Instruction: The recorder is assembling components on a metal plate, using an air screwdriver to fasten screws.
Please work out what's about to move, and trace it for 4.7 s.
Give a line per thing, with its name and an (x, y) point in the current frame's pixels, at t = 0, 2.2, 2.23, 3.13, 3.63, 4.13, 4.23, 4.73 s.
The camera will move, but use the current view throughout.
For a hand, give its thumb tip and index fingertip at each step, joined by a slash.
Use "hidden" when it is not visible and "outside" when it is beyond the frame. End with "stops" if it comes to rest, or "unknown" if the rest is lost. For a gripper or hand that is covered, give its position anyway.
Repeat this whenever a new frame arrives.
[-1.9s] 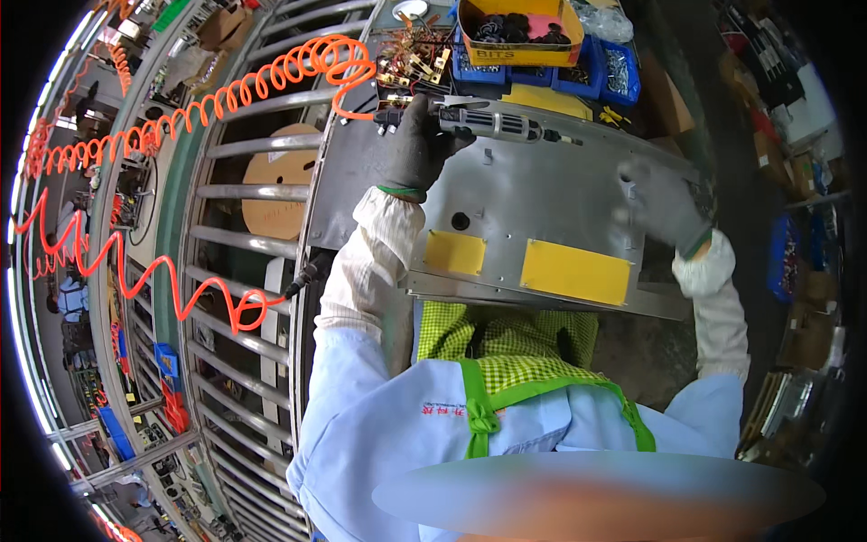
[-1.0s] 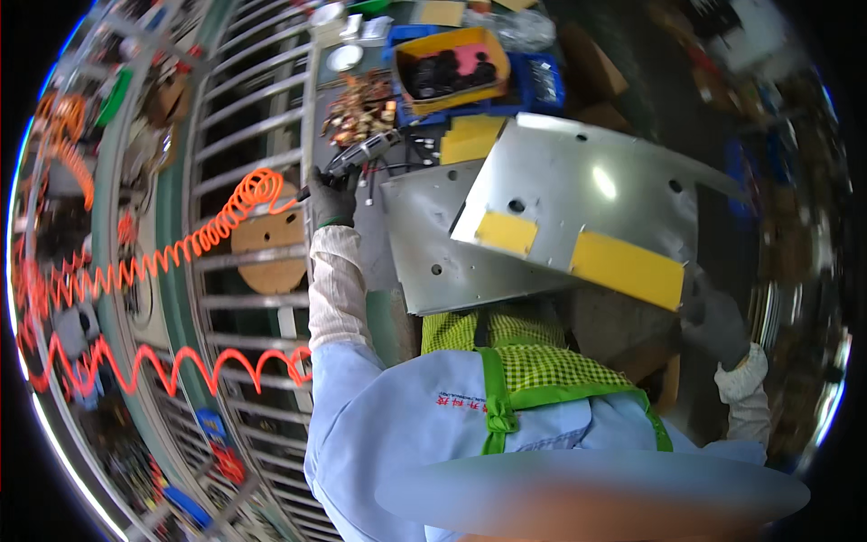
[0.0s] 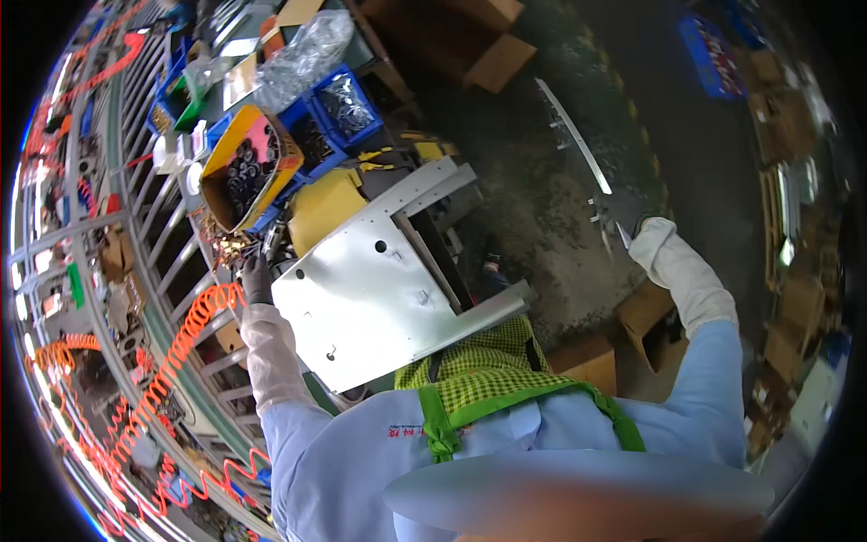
metal plate with holes: (373, 295) (373, 295) (373, 295) (373, 295) (373, 295) (360, 323) (361, 315) (367, 290)
left hand: (262, 251)/(262, 251) (245, 135)/(244, 130) (243, 134)/(243, 130) (233, 144)/(229, 141) (237, 183)/(240, 171) (328, 290)/(330, 282) (332, 284)/(328, 272) (364, 233)/(362, 221)
right hand: (596, 200)/(598, 202) (560, 175)/(556, 159) (558, 183)/(553, 166) (435, 258)/(432, 229) (322, 258)/(312, 228) (373, 278)/(368, 267) (386, 253)/(382, 244) (394, 219)/(395, 206)

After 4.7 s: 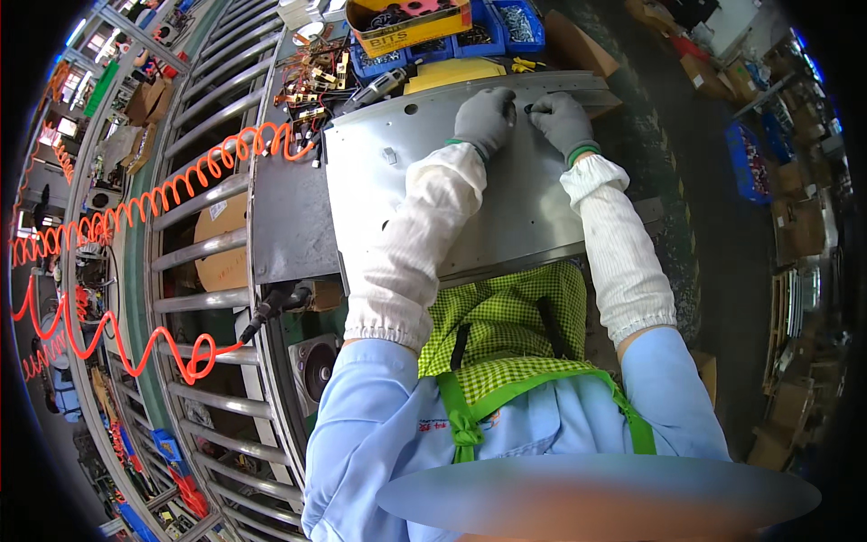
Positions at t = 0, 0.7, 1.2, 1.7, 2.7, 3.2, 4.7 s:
metal plate with holes: (467, 183) (462, 185) (465, 182) (464, 184) (462, 185) (464, 185) (446, 197)
left hand: (511, 102)/(510, 95) (515, 123)/(521, 108) (513, 132)/(526, 113) (515, 141)/(528, 116) (516, 132)/(530, 114) (520, 121)/(526, 110) (361, 162)/(424, 153)
right hand: (535, 115)/(537, 107) (533, 114)/(535, 103) (552, 114)/(540, 101) (544, 113)/(533, 102) (543, 107)/(541, 105) (544, 106)/(541, 98) (436, 183)/(422, 163)

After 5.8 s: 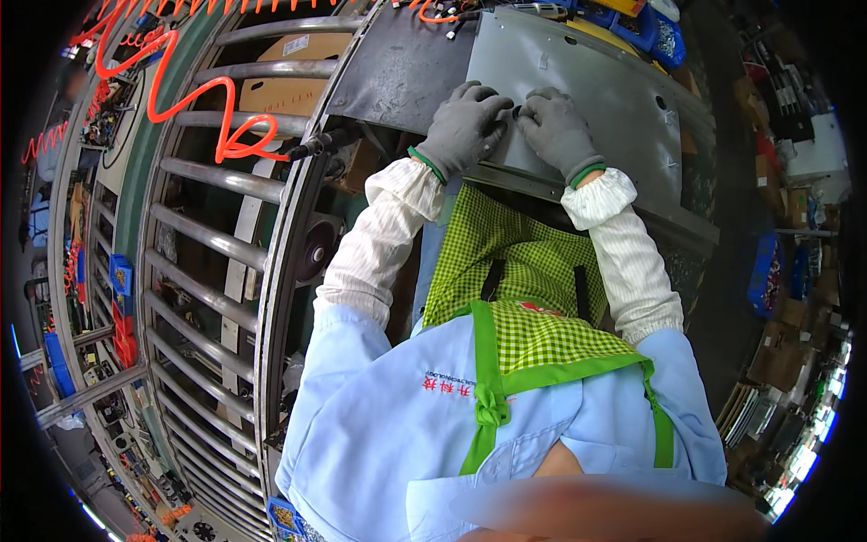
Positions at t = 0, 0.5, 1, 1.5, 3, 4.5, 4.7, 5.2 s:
left hand: (499, 124)/(506, 104) (498, 133)/(517, 112) (500, 131)/(522, 110) (505, 125)/(523, 111) (536, 42)/(540, 26) (552, 49)/(545, 40) (549, 38)/(549, 34) (555, 7)/(559, 4)
right hand: (523, 117)/(527, 112) (530, 118)/(532, 102) (537, 115)/(536, 104) (533, 121)/(528, 110) (648, 54)/(649, 49) (617, 69)/(615, 41) (624, 66)/(621, 48) (637, 57)/(634, 51)

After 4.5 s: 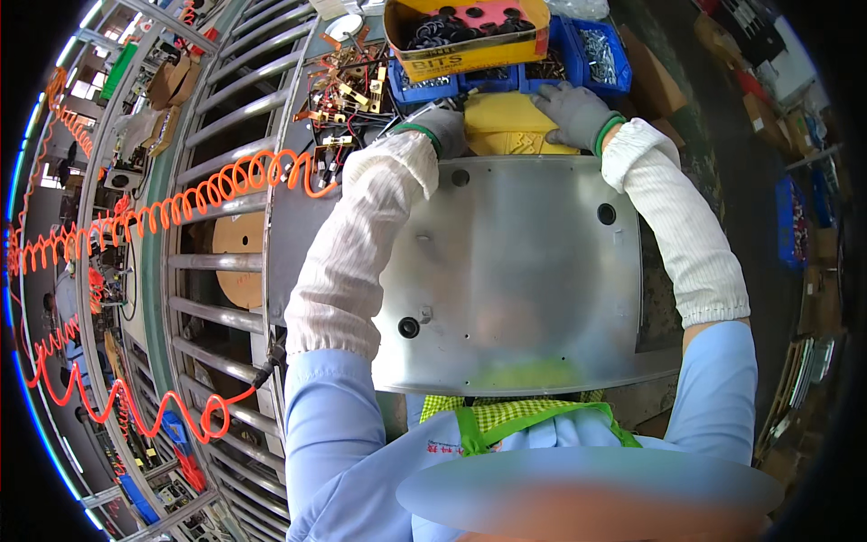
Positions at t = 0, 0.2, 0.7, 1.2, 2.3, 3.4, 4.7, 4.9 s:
air screwdriver: (438, 108) (438, 108) (438, 108) (438, 108) (398, 129) (704, 165) (627, 252) (620, 253)
small yellow sheet: hidden hidden (455, 114) (413, 362) (402, 371) stops
long yellow sheet: hidden hidden (528, 108) (550, 161) (554, 349) stops
left hand: (463, 147)/(455, 135) (456, 134)/(456, 123) (434, 110)/(440, 96) (401, 334)/(410, 322) (351, 174)/(345, 158) (588, 74)/(590, 59) (569, 18)/(577, 20) (576, 18)/(581, 21)
right hand: (550, 135)/(536, 95) (558, 123)/(548, 96) (568, 107)/(563, 99) (649, 224)/(651, 198) (503, 194)/(473, 158) (703, 206)/(712, 189) (617, 296)/(637, 251) (610, 294)/(630, 252)

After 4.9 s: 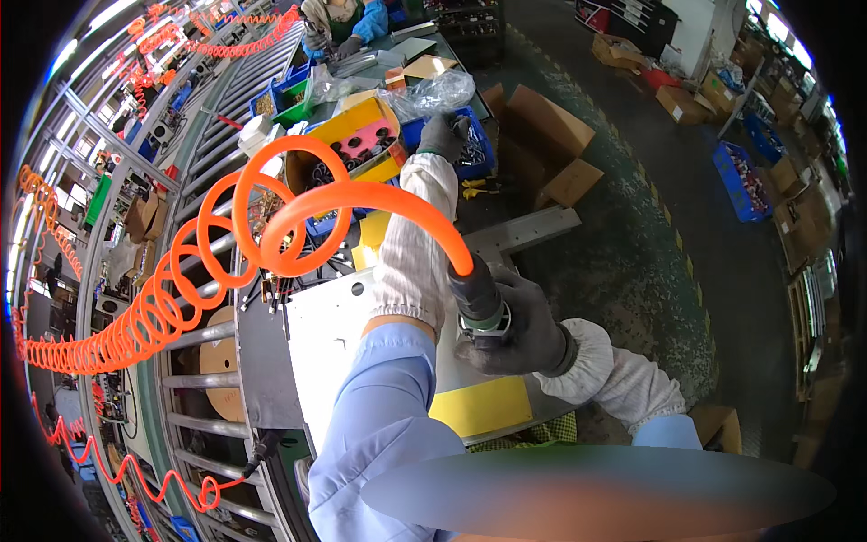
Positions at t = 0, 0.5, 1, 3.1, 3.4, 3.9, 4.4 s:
air screwdriver: (482, 312) (570, 240) (611, 251) (600, 304) (600, 304) (612, 312) (627, 309)
left hand: (447, 109)/(452, 109) (423, 155)/(439, 160) (446, 365)/(466, 344) (494, 374)/(511, 347) (448, 392)/(437, 369) (459, 408)/(442, 378) (462, 407)/(447, 378)
right hand: (463, 348)/(466, 310) (507, 311)/(519, 249) (549, 348)/(556, 320) (545, 355)/(559, 315) (552, 352)/(566, 307) (556, 359)/(581, 319) (579, 346)/(593, 316)

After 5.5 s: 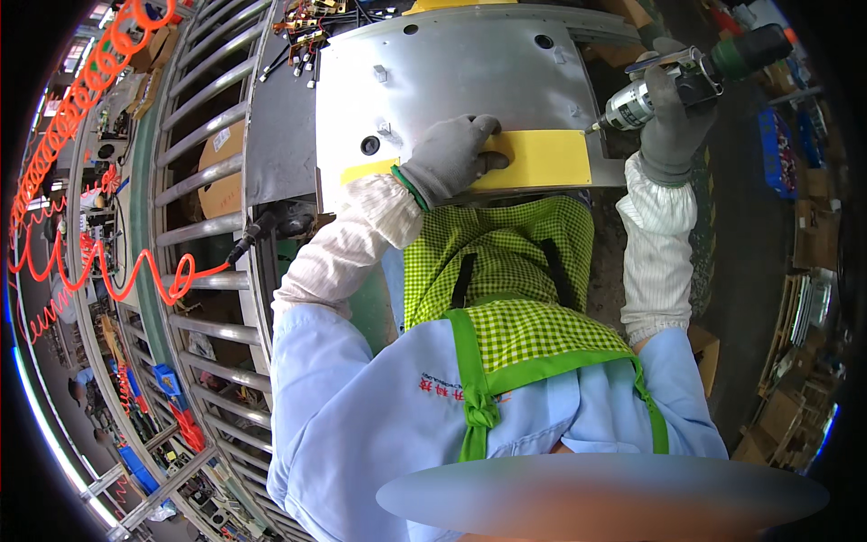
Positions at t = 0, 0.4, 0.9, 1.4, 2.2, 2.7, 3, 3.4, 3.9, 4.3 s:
air screwdriver: (680, 84) (676, 75) (684, 83) (665, 59) (673, 66) (669, 65) (661, 59) (656, 58) (649, 61) (653, 51)
left hand: (502, 160)/(492, 131) (507, 158)/(497, 129) (505, 159)/(496, 130) (466, 129)/(463, 113) (459, 164)/(450, 130) (461, 166)/(452, 131) (461, 167)/(453, 131) (460, 165)/(452, 131) (456, 166)/(450, 135) (450, 140)/(441, 124)
right hand: (652, 70)/(663, 49) (651, 61)/(666, 40) (646, 70)/(664, 49) (633, 45)/(637, 21) (642, 49)/(641, 33) (638, 49)/(644, 29) (628, 49)/(637, 25) (627, 48)/(628, 29) (620, 54)/(623, 43) (617, 39)/(630, 13)

